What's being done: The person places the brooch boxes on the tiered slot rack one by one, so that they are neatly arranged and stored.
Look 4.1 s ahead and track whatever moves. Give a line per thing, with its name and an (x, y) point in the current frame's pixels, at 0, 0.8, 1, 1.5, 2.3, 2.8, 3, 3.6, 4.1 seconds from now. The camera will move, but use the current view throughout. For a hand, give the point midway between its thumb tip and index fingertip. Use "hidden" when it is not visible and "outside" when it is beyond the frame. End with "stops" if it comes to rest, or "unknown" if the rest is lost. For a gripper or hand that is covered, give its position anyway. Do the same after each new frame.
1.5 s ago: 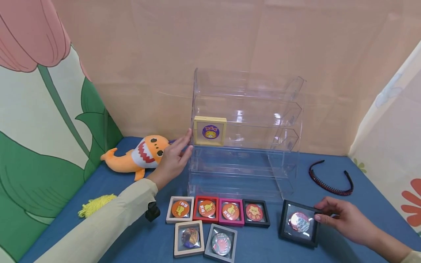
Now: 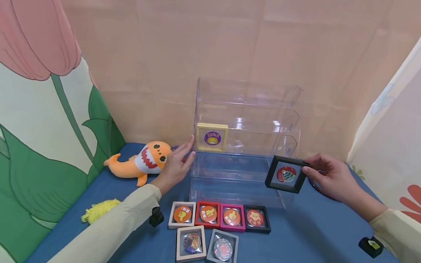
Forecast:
large black brooch box with Christmas tree badge: (286, 175) (260, 142) (257, 139) (255, 132) (250, 139) (248, 141) (247, 141) stops
right hand: (300, 166) (273, 133) (269, 129) (267, 123) (261, 131) (259, 133) (258, 133) stops

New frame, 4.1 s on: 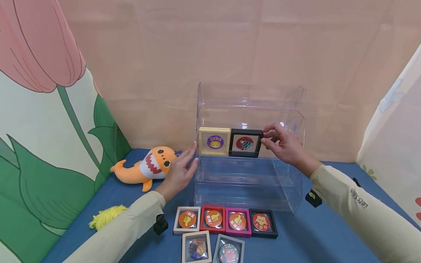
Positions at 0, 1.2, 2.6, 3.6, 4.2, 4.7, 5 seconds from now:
small black brooch box with star badge: (262, 223) (262, 223) (262, 220) (271, 227) (272, 230) (271, 220) (268, 201)
right hand: (259, 137) (267, 141) (264, 217) (272, 223) (273, 224) (274, 211) (274, 196)

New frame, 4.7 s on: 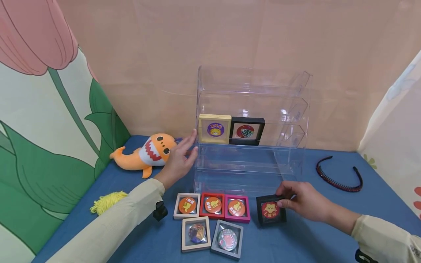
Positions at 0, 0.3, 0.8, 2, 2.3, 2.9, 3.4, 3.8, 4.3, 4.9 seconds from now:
small black brooch box with star badge: (270, 210) (268, 191) (256, 167) (219, 157) (218, 159) (215, 159) (212, 159) stops
right hand: (274, 201) (274, 186) (264, 164) (225, 154) (223, 155) (220, 155) (217, 156) (214, 155) (214, 155) (223, 156)

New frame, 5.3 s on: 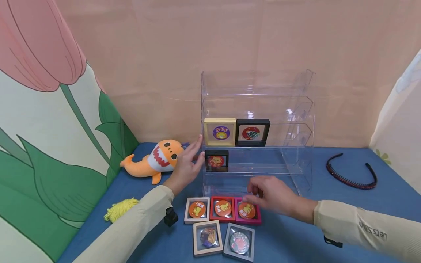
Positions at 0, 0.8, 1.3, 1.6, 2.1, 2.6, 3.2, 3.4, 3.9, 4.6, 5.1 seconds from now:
grey brooch box: (239, 243) (239, 242) (240, 247) (241, 248) (261, 250) (287, 223) (283, 183) (275, 170) (260, 157) (248, 161) (245, 162)
right hand: (243, 199) (244, 242) (246, 246) (246, 246) (268, 240) (294, 215) (292, 180) (285, 168) (268, 154) (255, 159) (251, 159)

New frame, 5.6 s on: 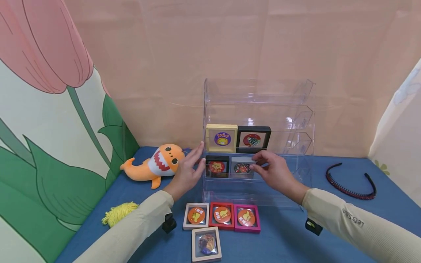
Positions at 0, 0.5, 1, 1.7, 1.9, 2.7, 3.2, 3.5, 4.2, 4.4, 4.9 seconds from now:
magenta brooch box with orange badge: (247, 218) (247, 218) (247, 218) (247, 218) (247, 218) (247, 218) (256, 228) (258, 231) (263, 238) (266, 236) (273, 223)
right hand: (248, 165) (247, 165) (251, 168) (253, 215) (250, 217) (249, 219) (258, 227) (260, 230) (265, 226) (268, 222) (275, 213)

